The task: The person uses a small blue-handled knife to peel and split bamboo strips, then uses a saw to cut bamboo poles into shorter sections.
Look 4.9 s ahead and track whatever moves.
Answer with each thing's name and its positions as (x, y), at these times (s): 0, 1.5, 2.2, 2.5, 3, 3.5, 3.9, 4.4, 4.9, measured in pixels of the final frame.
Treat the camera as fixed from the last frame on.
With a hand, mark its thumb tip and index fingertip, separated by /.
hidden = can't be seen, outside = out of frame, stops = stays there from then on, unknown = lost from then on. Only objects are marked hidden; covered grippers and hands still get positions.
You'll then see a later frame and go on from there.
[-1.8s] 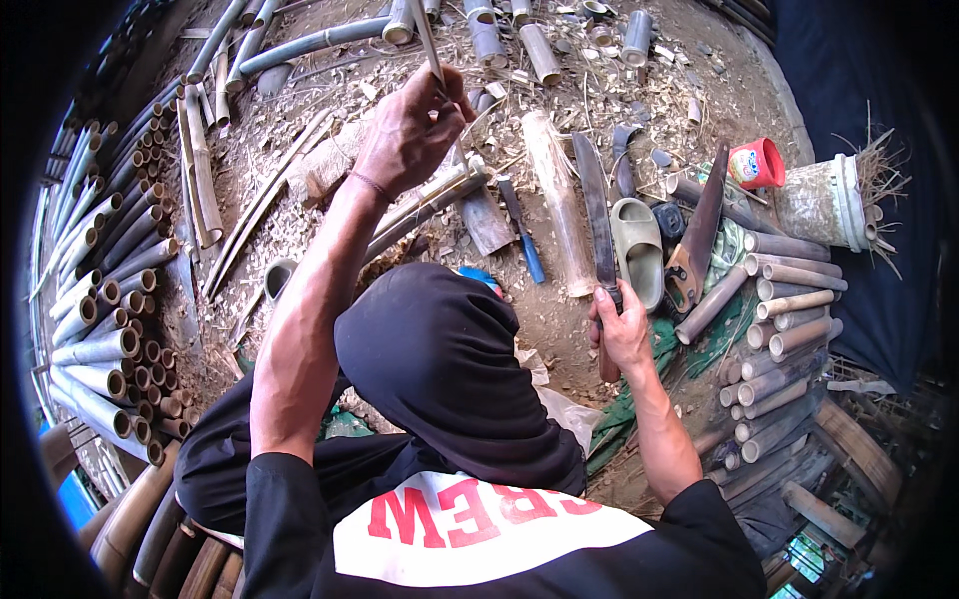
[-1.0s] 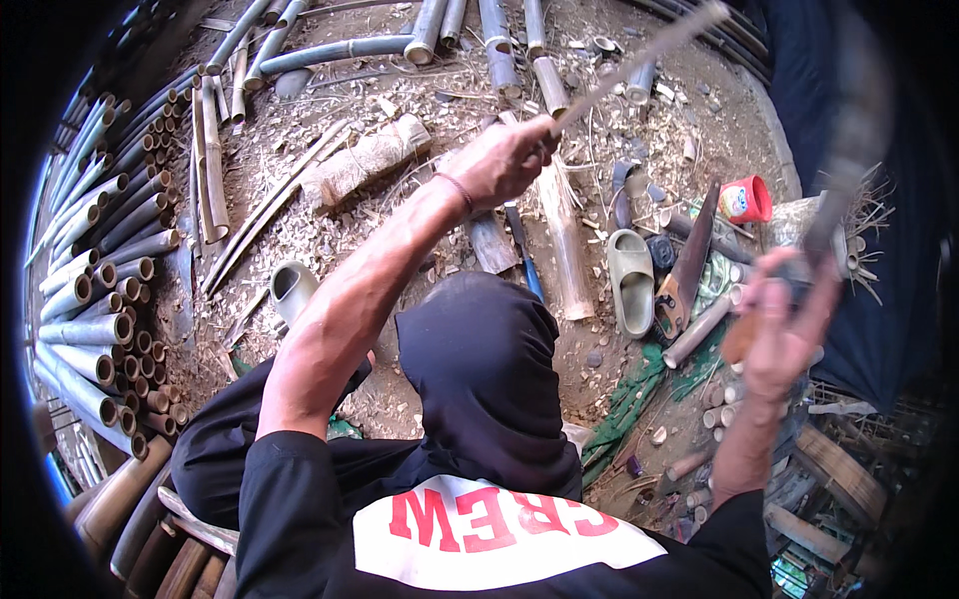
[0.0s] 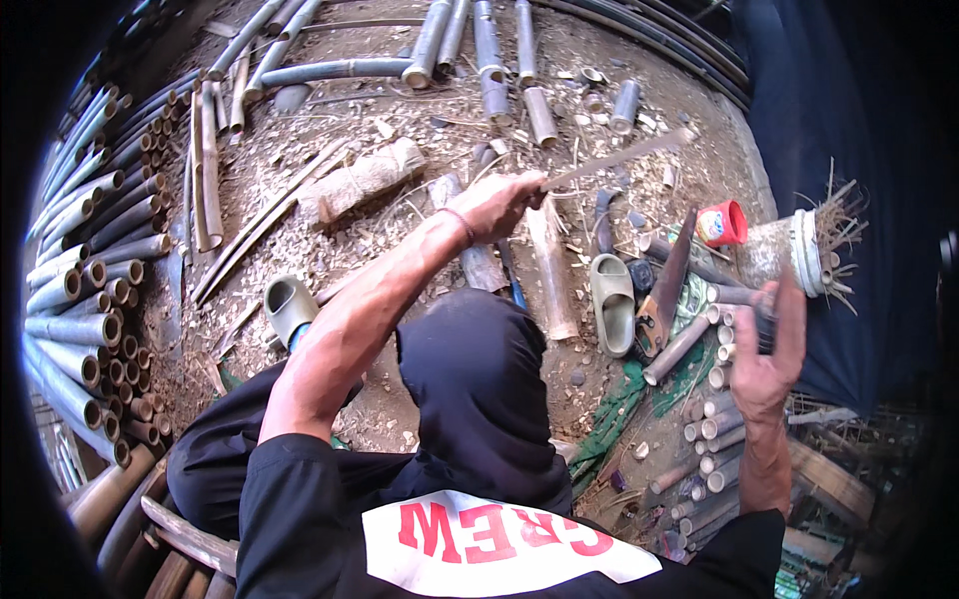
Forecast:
machete with dark blade: (767, 311) (617, 297) stops
thin bamboo strip: (577, 171) (553, 218) (561, 224) (551, 227) (555, 230) (560, 222) (554, 229) (554, 229) (567, 225)
hand saw with wooden handle: (668, 288) (615, 314) (501, 284) (518, 339) (519, 331) (544, 257) (683, 278) (661, 282) (661, 282)
split bamboo section: (339, 286) (395, 169) (414, 191) (412, 191) (427, 191) (393, 169) (411, 123) (390, 245) (380, 276)
left hand: (525, 202)/(534, 200) (438, 164)/(415, 152) (456, 179)/(417, 158) (460, 181)/(418, 156) (470, 179)/(430, 154) (414, 155)/(373, 140) (416, 135)/(383, 91) (398, 260)/(409, 218) (403, 288)/(397, 248)
right hand: (739, 310)/(759, 255) (635, 413)/(661, 381) (537, 372)/(551, 329) (567, 432)/(577, 390) (562, 418)/(572, 378) (575, 333)/(592, 296) (654, 324)/(672, 303) (570, 293)/(577, 262) (535, 239)/(538, 226)

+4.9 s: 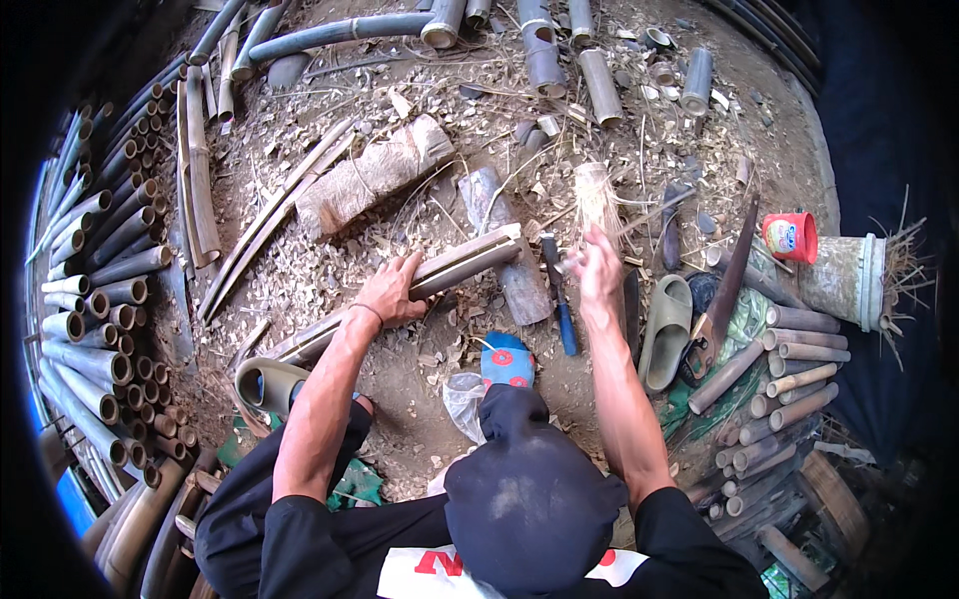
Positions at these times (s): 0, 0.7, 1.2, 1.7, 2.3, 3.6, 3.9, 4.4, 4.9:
machete with dark blade: (631, 310) (631, 310) (623, 350) (585, 351) (558, 348) (553, 370) (578, 332) (567, 380) (564, 348)
thin bamboo strip: (629, 226) (375, 257) (398, 266) (388, 279) (385, 289) (465, 309) (405, 267) (395, 279) (383, 285)
split bamboo section: (402, 292) (455, 300) stops
left hand: (429, 304)/(422, 252) (384, 245)/(372, 237) (414, 255)/(399, 253) (414, 268)/(399, 268) (406, 273)/(390, 271) (530, 320)/(532, 316) (442, 269)/(431, 264) (404, 271)/(394, 271) (402, 274)/(393, 272)
right hand: (591, 247)/(595, 227) (624, 381)/(644, 362) (602, 406)/(615, 391) (566, 407)/(584, 389) (563, 395)/(575, 385) (544, 384)/(556, 380) (562, 391)/(570, 383) (558, 405)/(572, 394) (564, 399)/(572, 394)

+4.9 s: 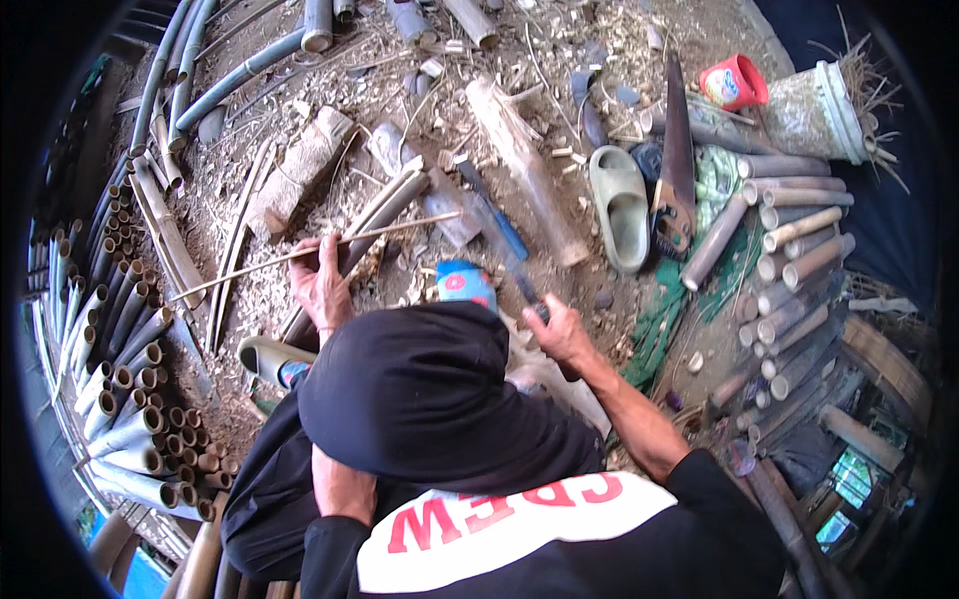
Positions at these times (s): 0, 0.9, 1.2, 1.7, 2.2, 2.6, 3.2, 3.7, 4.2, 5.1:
machete with dark blade: (509, 261) (555, 217) (540, 92) hidden outside outside (573, 163) stops
thin bamboo strip: (315, 250) (348, 97) (342, 98) (378, 76) (383, 73) (374, 85) (467, 93) (540, 108) (553, 134) (540, 132)
hand saw with wooden handle: (674, 172) (674, 172) (674, 172) (674, 172) (674, 172) (674, 172) (674, 172) (702, 190) (558, 286) (463, 199)
split bamboo section: (360, 240) (360, 240) (360, 240) (360, 240) (360, 240) (360, 240) (330, 253) (250, 209) (305, 191) (321, 196)
left hand: (327, 236)/(321, 238) (370, 113)/(363, 111) (365, 108)/(360, 104) (397, 117)/(391, 111) (402, 128)/(397, 119) (397, 132)/(392, 123) (256, 303)/(268, 295) (243, 183)/(221, 183) (336, 160)/(296, 155) (336, 181)/(267, 171)
right hand: (531, 313)/(542, 307) (563, 276)/(567, 273) (581, 196)/(592, 131) unknown

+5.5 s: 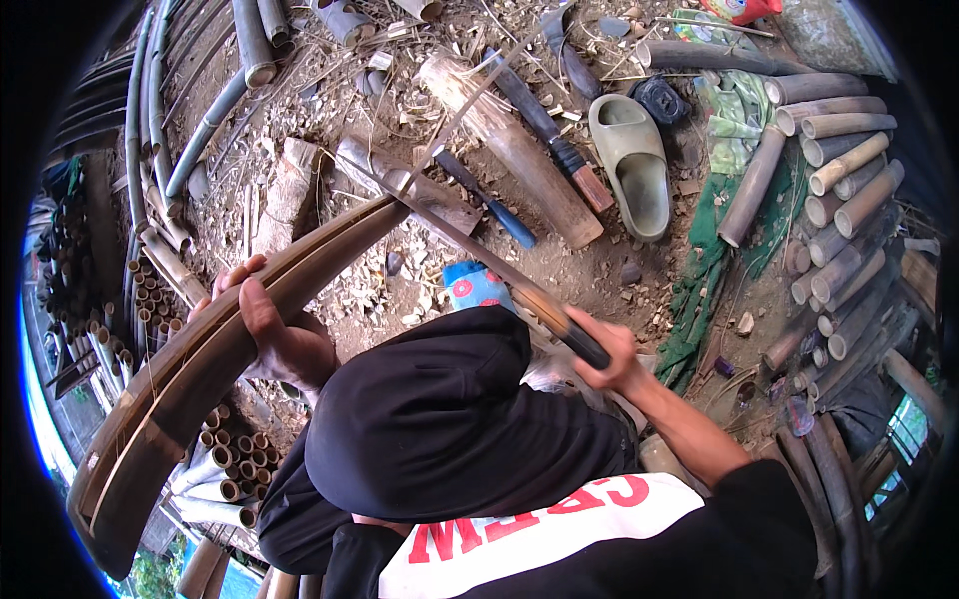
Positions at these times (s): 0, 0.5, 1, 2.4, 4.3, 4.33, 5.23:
thin bamboo strip: (462, 114) (447, 121) (449, 121) hidden (503, 91) stops
hand saw with wooden handle: (487, 259) (476, 253) (476, 254) (690, 91) (690, 91) (695, 97) (735, 80)
split bamboo section: (232, 329) (229, 320) (224, 322) (284, 47) (317, 27) stops
round grey bamboo pole: (130, 176) (130, 176) (130, 176) (130, 176) (194, 191) (219, 216) (295, 252)
left hand: (252, 280)/(205, 291) (242, 276)/(206, 281) (240, 272)/(215, 274) (297, 203)/(280, 202) (331, 220)/(299, 186) (342, 230)/(313, 193) (401, 236)/(370, 192)
right hand: (572, 351)/(565, 303) (566, 343)/(556, 296) (563, 346)/(553, 298) (398, 96)/(416, 55) (652, 203)/(667, 163) (674, 208)/(691, 169) (744, 214)/(773, 177)

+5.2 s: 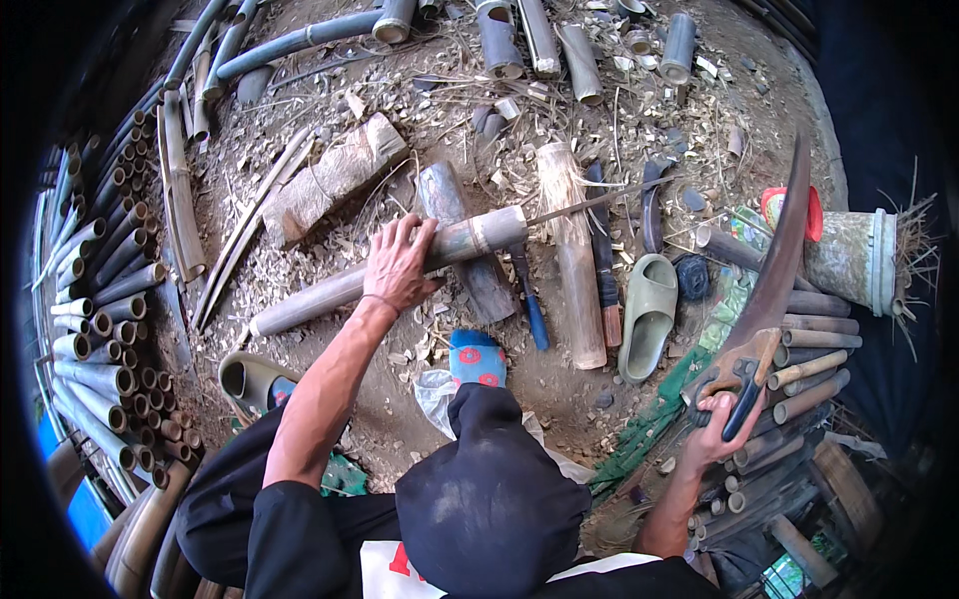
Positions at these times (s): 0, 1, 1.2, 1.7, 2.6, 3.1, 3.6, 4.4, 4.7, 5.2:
hand saw with wooden handle: (767, 299) (577, 291) (548, 299) (529, 300) (535, 346) (528, 317) (509, 259) (526, 207) (648, 356) (649, 303)
round grey bamboo pole: (393, 270) (384, 285) (392, 279) (393, 280) (393, 280) (393, 278) (396, 272) (384, 275) (380, 277) (219, 212)
left hand: (427, 277)/(426, 222) (447, 276)/(444, 224) (448, 274)/(445, 225) (478, 230)/(434, 233) (470, 229)/(435, 237) (449, 216)/(433, 229) (452, 213)/(435, 225) (434, 206)/(416, 210) (308, 292)/(334, 308) (208, 184)/(191, 172)
right hand: (728, 395)/(758, 376) (609, 440)/(641, 389) (593, 447)/(618, 400) (577, 440)/(598, 390) (576, 465)/(593, 423) (569, 431)/(585, 386) (558, 392)/(571, 346) (573, 353)/(596, 291) (708, 515)/(725, 467) (678, 445)/(698, 399)

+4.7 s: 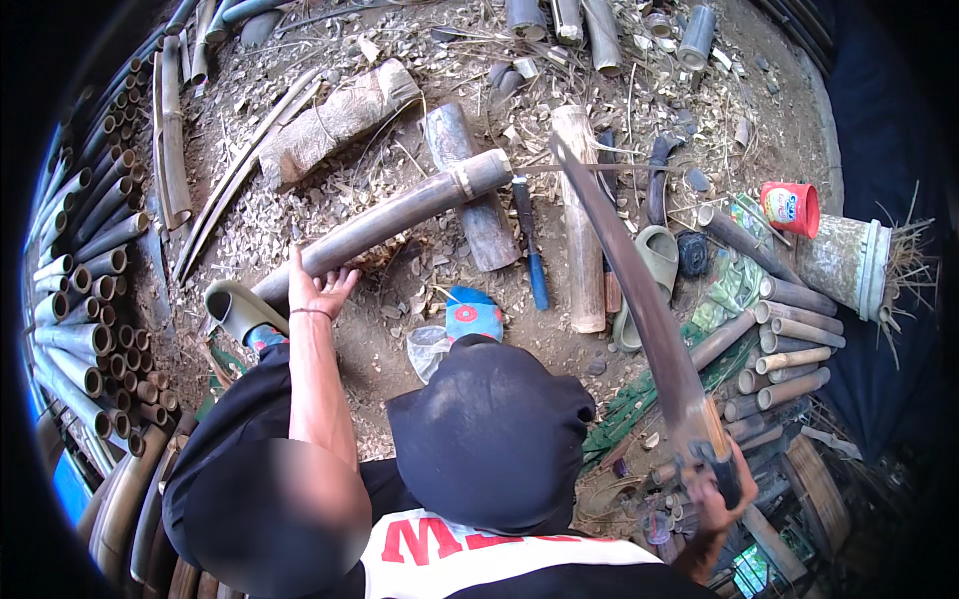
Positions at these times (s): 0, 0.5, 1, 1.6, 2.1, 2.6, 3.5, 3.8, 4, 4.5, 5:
hand saw with wooden handle: (652, 322) (661, 269) (611, 252) (548, 235) (529, 241) (525, 244) (535, 269) (507, 167) (539, 290) (537, 269) (527, 211)
round grey bamboo pole: (378, 225) (212, 145) (360, 224) (377, 218) (381, 217) (385, 217) (382, 216) (384, 219) (378, 224) (381, 221) (386, 218)
left hand: (299, 239)/(323, 258) (211, 105)/(191, 96) (362, 243)/(364, 200) (436, 211)/(427, 179) (474, 173)/(430, 176) (476, 177)/(429, 178) (469, 198)/(434, 172) (440, 216)/(435, 173) (433, 217)/(426, 181) (437, 212)/(427, 190) (440, 203)/(434, 187)
right hand: (706, 486)/(722, 438) (682, 411)/(702, 368) (644, 403)/(660, 358) (591, 380)/(613, 331) (579, 391)/(597, 340) (563, 378)/(583, 324) (587, 407)/(601, 363) (550, 305)/(572, 256) (593, 424)/(605, 378) (590, 398)/(600, 353) (571, 328)/(585, 284)

